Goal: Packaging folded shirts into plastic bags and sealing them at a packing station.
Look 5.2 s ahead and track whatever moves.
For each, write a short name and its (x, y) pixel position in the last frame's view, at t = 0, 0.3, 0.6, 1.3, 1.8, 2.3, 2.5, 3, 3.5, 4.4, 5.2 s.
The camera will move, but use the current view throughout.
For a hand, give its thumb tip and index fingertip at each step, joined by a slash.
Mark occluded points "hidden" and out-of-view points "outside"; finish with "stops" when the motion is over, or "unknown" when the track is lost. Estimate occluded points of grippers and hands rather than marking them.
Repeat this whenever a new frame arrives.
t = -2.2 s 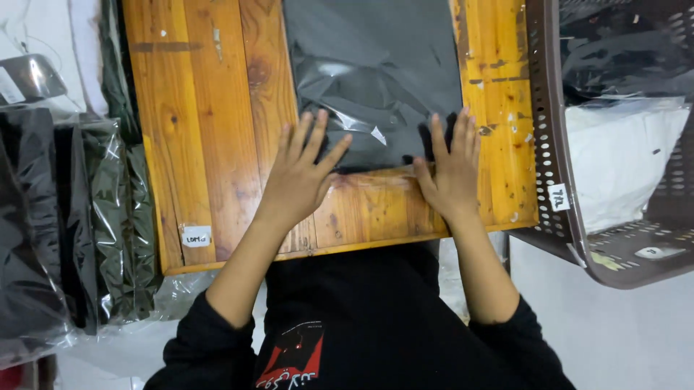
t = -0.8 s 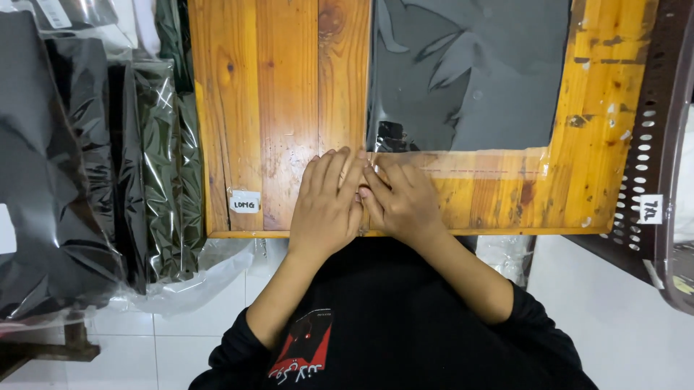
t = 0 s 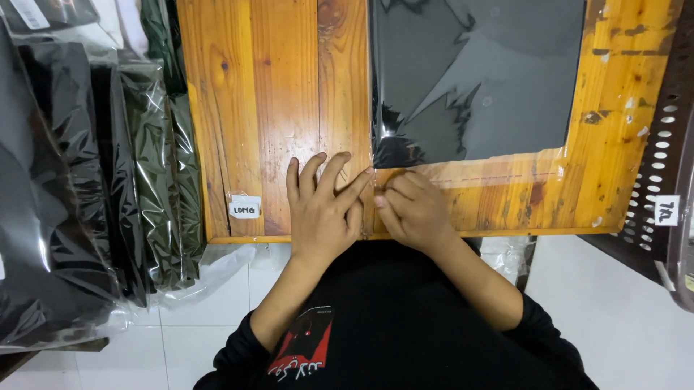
thin clear adhesive backing strip: (472, 179) (472, 179) (472, 179) (472, 179) (469, 179) (468, 179) (469, 179) (438, 195) (534, 210) hidden hidden
left hand: (352, 194)/(373, 171) (351, 193)/(372, 172) (351, 193)/(372, 171) (351, 193)/(372, 172) (351, 193)/(372, 171) (351, 193)/(372, 171) (352, 193)/(371, 170) (351, 194)/(368, 174) (378, 175)/(366, 177) (345, 169)/(345, 150) (344, 159)/(333, 139)
right hand: (379, 198)/(380, 198) (379, 187)/(373, 179) (375, 186)/(374, 181) (381, 184)/(379, 181) (377, 186)/(376, 180) (382, 182)/(380, 184) (383, 186)/(380, 185) (448, 209)/(447, 217) (599, 253)/(605, 252) outside (538, 172)/(537, 175)

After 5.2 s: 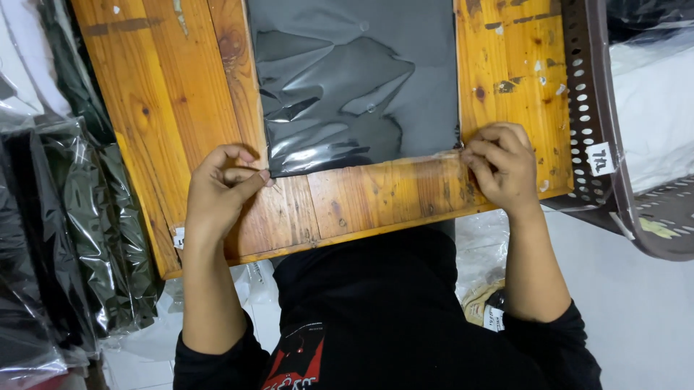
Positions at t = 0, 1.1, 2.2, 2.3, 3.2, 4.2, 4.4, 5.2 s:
dark gray shirt in clear plastic bag: (356, 70) (361, 80) (357, 81) (358, 81) (354, 83) (357, 83) stops
left hand: (269, 173)/(255, 157) (264, 169)/(271, 179) (276, 183)/(277, 180) (275, 180)/(277, 185) (272, 175)/(276, 179) (263, 163)/(269, 170) (265, 163)/(269, 170) (261, 159)/(259, 167)
right hand: (465, 150)/(466, 153) (468, 145)/(470, 148) (453, 157)/(458, 154) (456, 159)/(457, 165) (455, 149)/(458, 156) (470, 138)/(471, 142) (467, 135)/(472, 140) (469, 132)/(476, 145)

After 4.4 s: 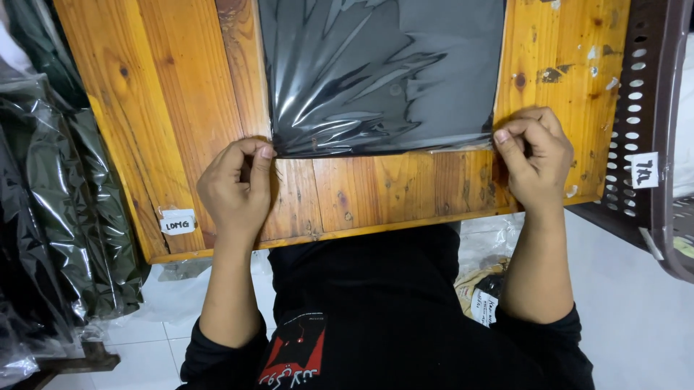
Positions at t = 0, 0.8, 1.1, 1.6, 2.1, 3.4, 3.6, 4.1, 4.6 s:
dark gray shirt in clear plastic bag: (382, 60) (384, 63) (388, 55) (384, 54) (383, 35) (232, 121) (330, 97) (343, 96) (336, 91)
left hand: (265, 146)/(269, 154) (260, 142)/(257, 151) (304, 172)/(287, 136) (350, 104)/(319, 33) (209, 75)/(215, 44) (355, 235)/(300, 217) (362, 34)/outside (326, 72)/outside (341, 28)/outside
right hand: (498, 129)/(501, 136) (499, 126)/(505, 142) (562, 121)/(558, 102) (513, 79)/(513, 26) (616, 83)/(590, 37) (334, 120)/(307, 51) (480, 108)/(488, 67) (371, 91)/(391, 13) (336, 44)/outside

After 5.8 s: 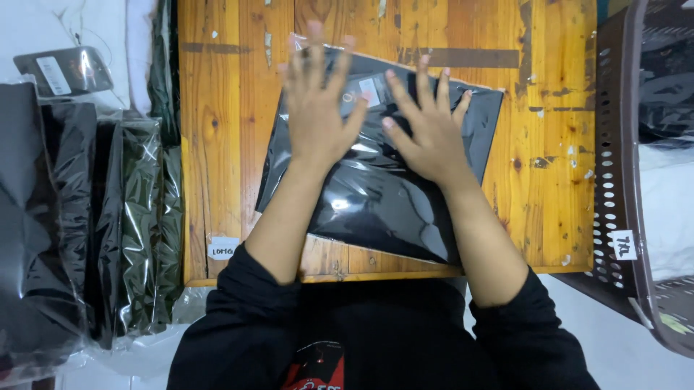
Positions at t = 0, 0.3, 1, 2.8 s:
dark gray shirt in clear plastic bag: (380, 154) (380, 154) (381, 155) outside
left hand: (368, 90)/(349, 35) (344, 82)/(318, 43) (306, 117)/(295, 122) outside
right hand: (382, 119)/(391, 71) (451, 138)/(464, 104) (458, 172)/(484, 158) unknown

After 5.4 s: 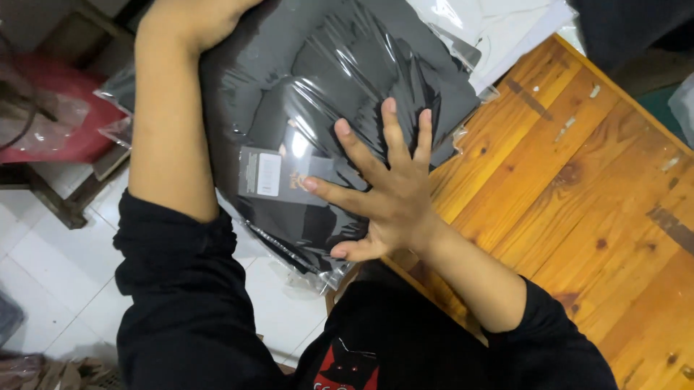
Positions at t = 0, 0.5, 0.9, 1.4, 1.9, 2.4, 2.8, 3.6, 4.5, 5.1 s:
dark gray shirt in clear plastic bag: (325, 119) (333, 109) (320, 128) (301, 114) stops
right hand: (333, 260)/(304, 181) (339, 253)/(310, 176) (378, 230)/(366, 153) (437, 153)/(446, 90) (598, 318)/(621, 286) (616, 356)/(652, 337) (621, 358)/(682, 352) (634, 341)/(680, 337) (673, 278)/outside outside/(664, 389)

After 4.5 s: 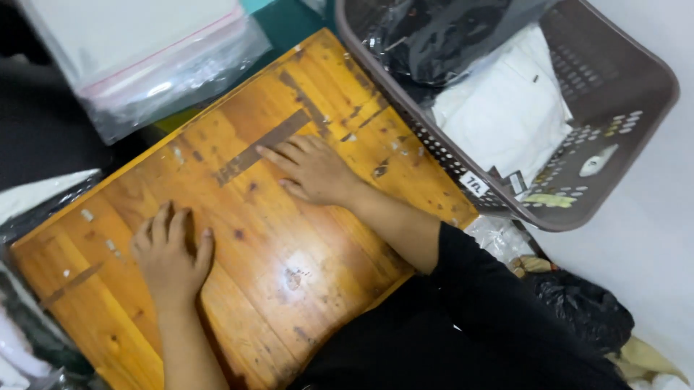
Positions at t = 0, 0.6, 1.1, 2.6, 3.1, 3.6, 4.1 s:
white garment in clear plastic bag: (504, 114) (504, 114) (504, 114) (546, 83) (582, 58) (395, 117) (285, 243)
left hand: (207, 232)/(186, 210) (231, 230)/(203, 203) (419, 210)/(420, 185) (499, 105)/(495, 95) (511, 75)/(514, 63) (244, 270)/(309, 172) (221, 275)/(225, 255)
right hand: (278, 181)/(260, 151) (379, 233)/(373, 216) (423, 230)/(415, 209) unknown

